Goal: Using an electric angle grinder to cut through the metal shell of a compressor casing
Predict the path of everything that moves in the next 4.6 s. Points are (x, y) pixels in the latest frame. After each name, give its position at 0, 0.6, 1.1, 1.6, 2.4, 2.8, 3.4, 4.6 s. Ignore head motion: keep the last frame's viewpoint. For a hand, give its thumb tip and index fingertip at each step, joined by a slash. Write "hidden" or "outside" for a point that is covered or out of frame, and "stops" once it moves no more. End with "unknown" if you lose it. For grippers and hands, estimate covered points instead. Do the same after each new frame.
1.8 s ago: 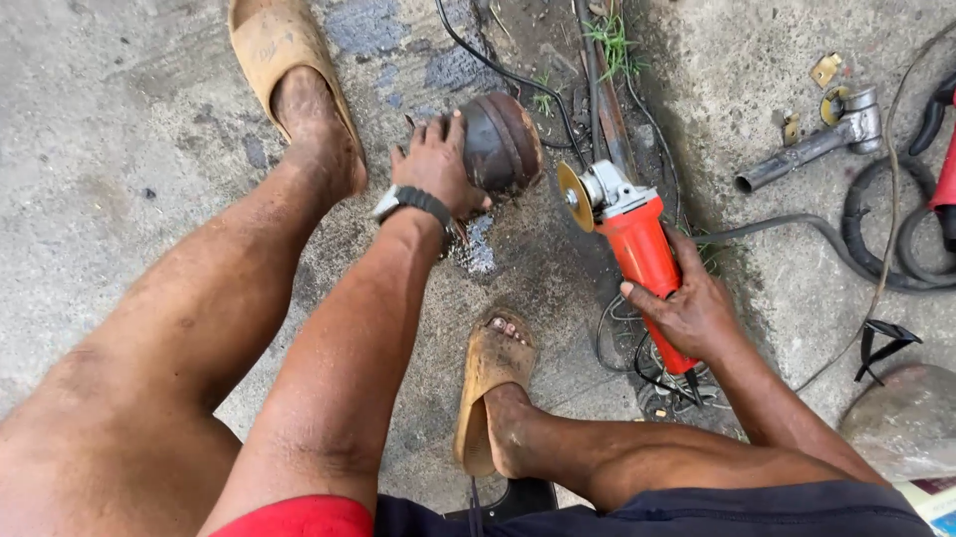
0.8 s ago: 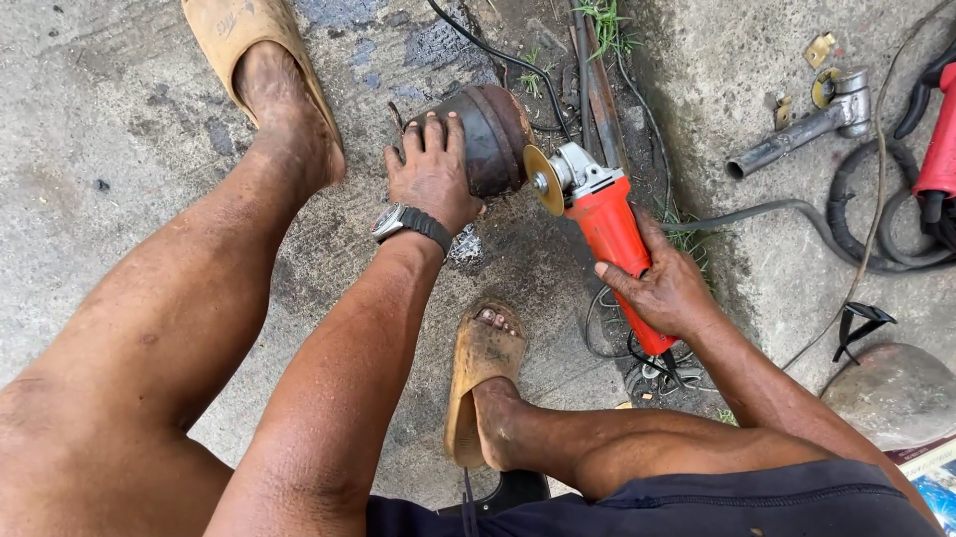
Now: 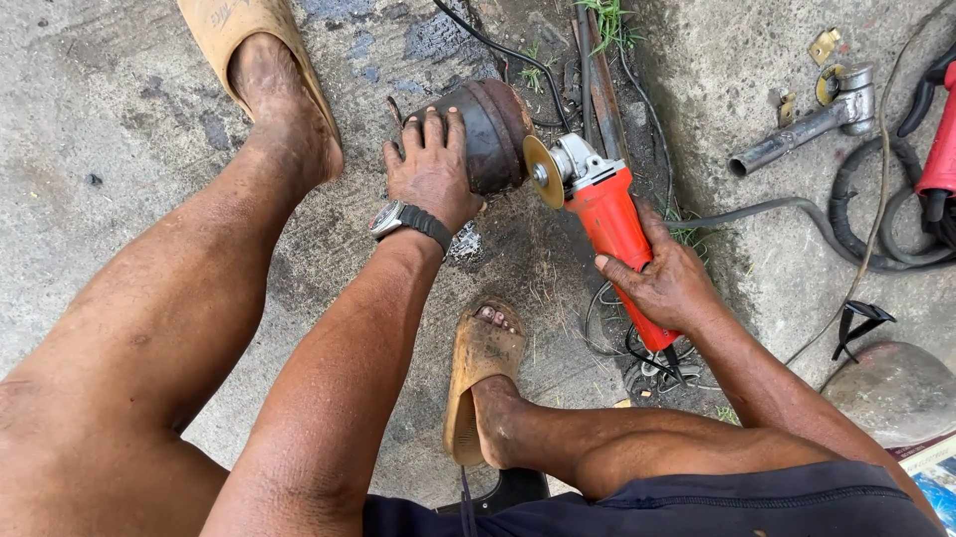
right hand: (603, 264)/(632, 207) (603, 254)/(634, 199) (602, 242)/(636, 185) (602, 227)/(634, 168) (606, 244)/(647, 171) (603, 240)/(642, 168) (601, 236)/(636, 169) (682, 284)/(716, 192)

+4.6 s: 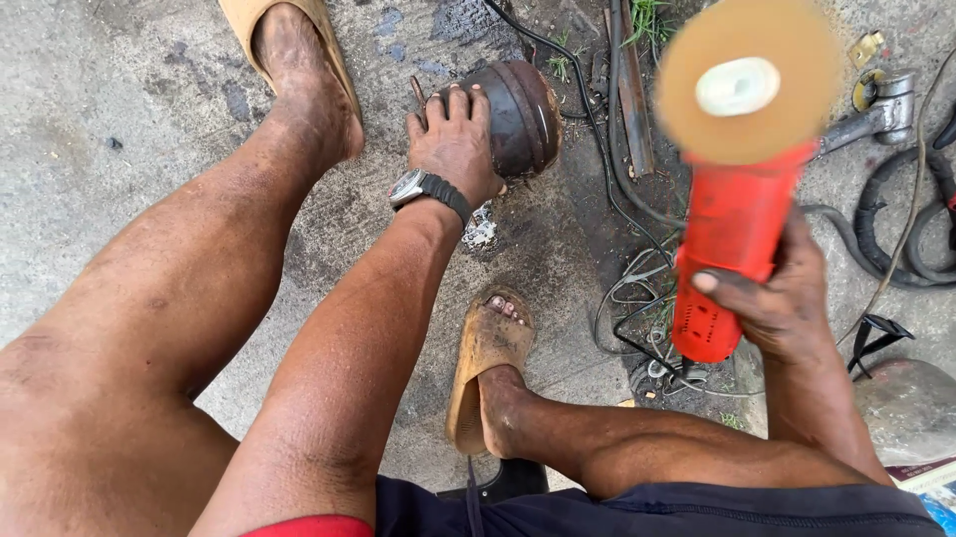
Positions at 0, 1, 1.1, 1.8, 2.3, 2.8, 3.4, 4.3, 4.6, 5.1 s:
right hand: (705, 284)/(748, 192) (623, 263)/(656, 234) (623, 261)/(656, 234) (622, 257)/(656, 221) (625, 241)/(647, 216) (624, 227)/(651, 197) (628, 256)/(655, 232) (626, 247)/(654, 219) (625, 273)/(651, 250) (629, 255)/(655, 228)

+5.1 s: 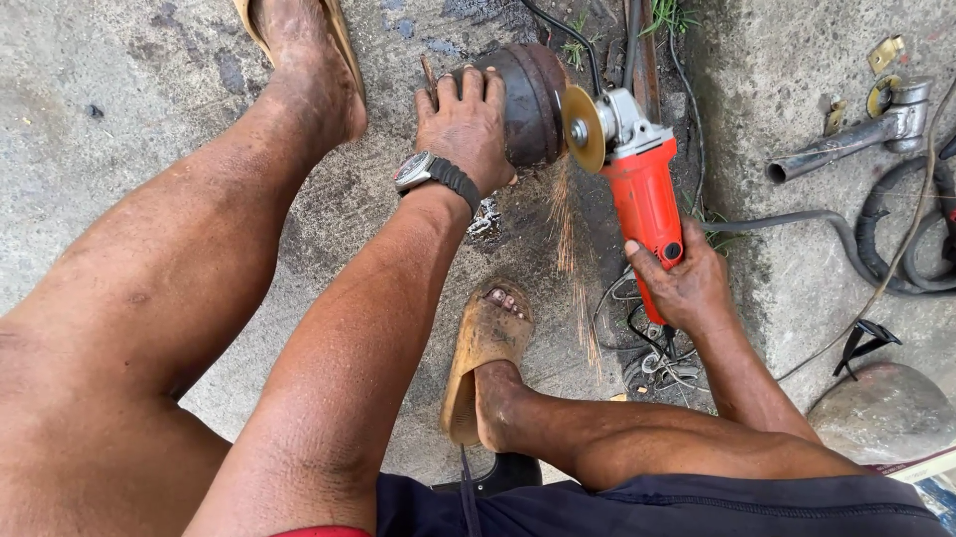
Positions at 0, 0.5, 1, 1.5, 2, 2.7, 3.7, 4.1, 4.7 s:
right hand: (634, 251)/(661, 225) (630, 239)/(657, 217) (633, 254)/(663, 225) (632, 248)/(660, 226) (631, 232)/(657, 211) (634, 231)/(664, 201) (635, 243)/(660, 223) (636, 246)/(666, 214) (638, 247)/(664, 224)

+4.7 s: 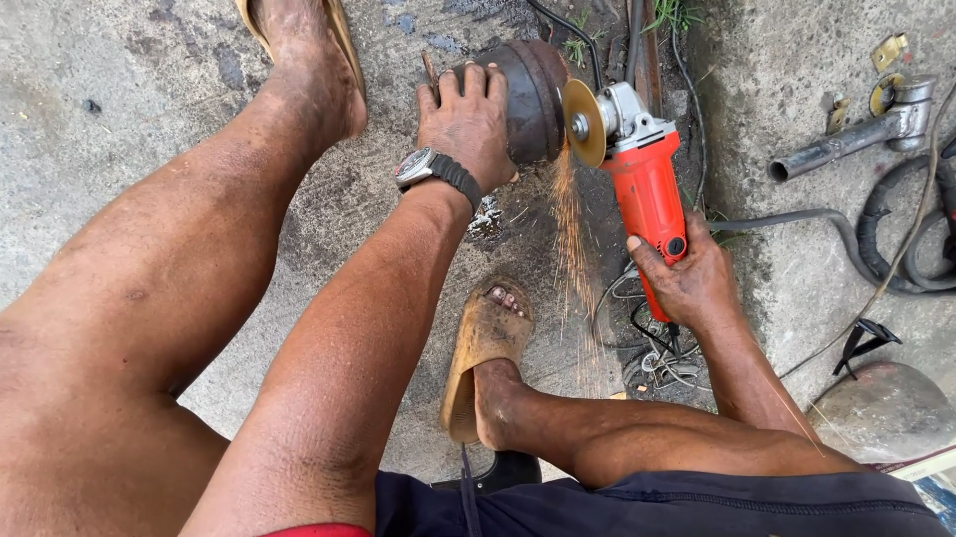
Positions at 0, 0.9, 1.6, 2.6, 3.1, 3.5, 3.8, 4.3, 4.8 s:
right hand: (638, 246)/(665, 223) (634, 231)/(662, 209) (635, 235)/(663, 211) (636, 236)/(662, 217) (638, 238)/(664, 219) (637, 238)/(662, 217) (638, 244)/(668, 217) (638, 246)/(665, 227) (636, 265)/(663, 242)

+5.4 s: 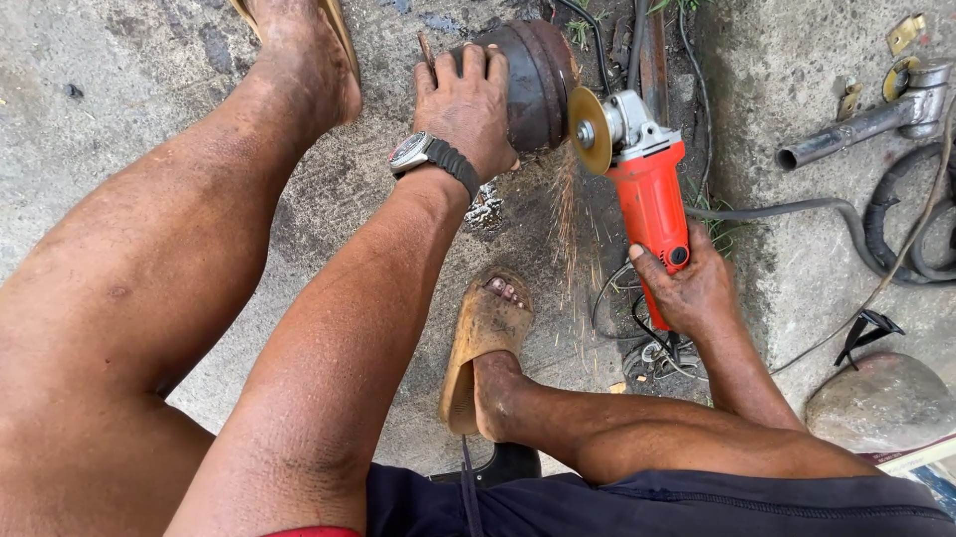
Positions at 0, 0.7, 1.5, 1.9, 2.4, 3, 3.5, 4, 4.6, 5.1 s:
left hand: (506, 157)/(489, 46) (507, 158)/(488, 47) (509, 159)/(489, 47) (509, 161)/(490, 48) (509, 160)/(489, 48) (508, 157)/(489, 46) (507, 159)/(489, 47) (510, 161)/(488, 46) (506, 159)/(487, 47) (503, 134)/(505, 56)
right hand: (639, 255)/(667, 232) (637, 254)/(663, 232) (637, 263)/(665, 244) (637, 241)/(665, 217) (637, 256)/(665, 235) (638, 260)/(666, 235) (638, 247)/(670, 212) (636, 250)/(666, 222) (635, 262)/(666, 240) (645, 244)/(684, 233)

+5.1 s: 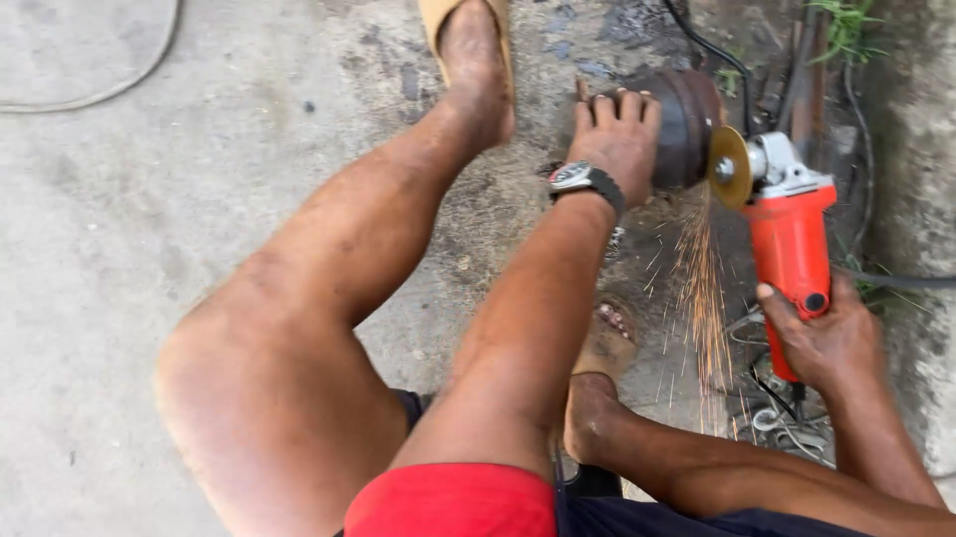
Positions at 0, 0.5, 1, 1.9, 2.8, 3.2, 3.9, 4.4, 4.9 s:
left hand: (631, 173)/(645, 104) (648, 166)/(640, 80) (624, 157)/(628, 83) (630, 190)/(623, 85) (632, 188)/(628, 79) stops
right hand: (767, 299)/(816, 295) (776, 280)/(800, 266) (765, 290)/(816, 277) (756, 320)/(793, 309) (770, 288)/(803, 274) (766, 298)/(802, 276) (767, 300)/(806, 275) (767, 302)/(804, 280) (767, 293)/(801, 275)

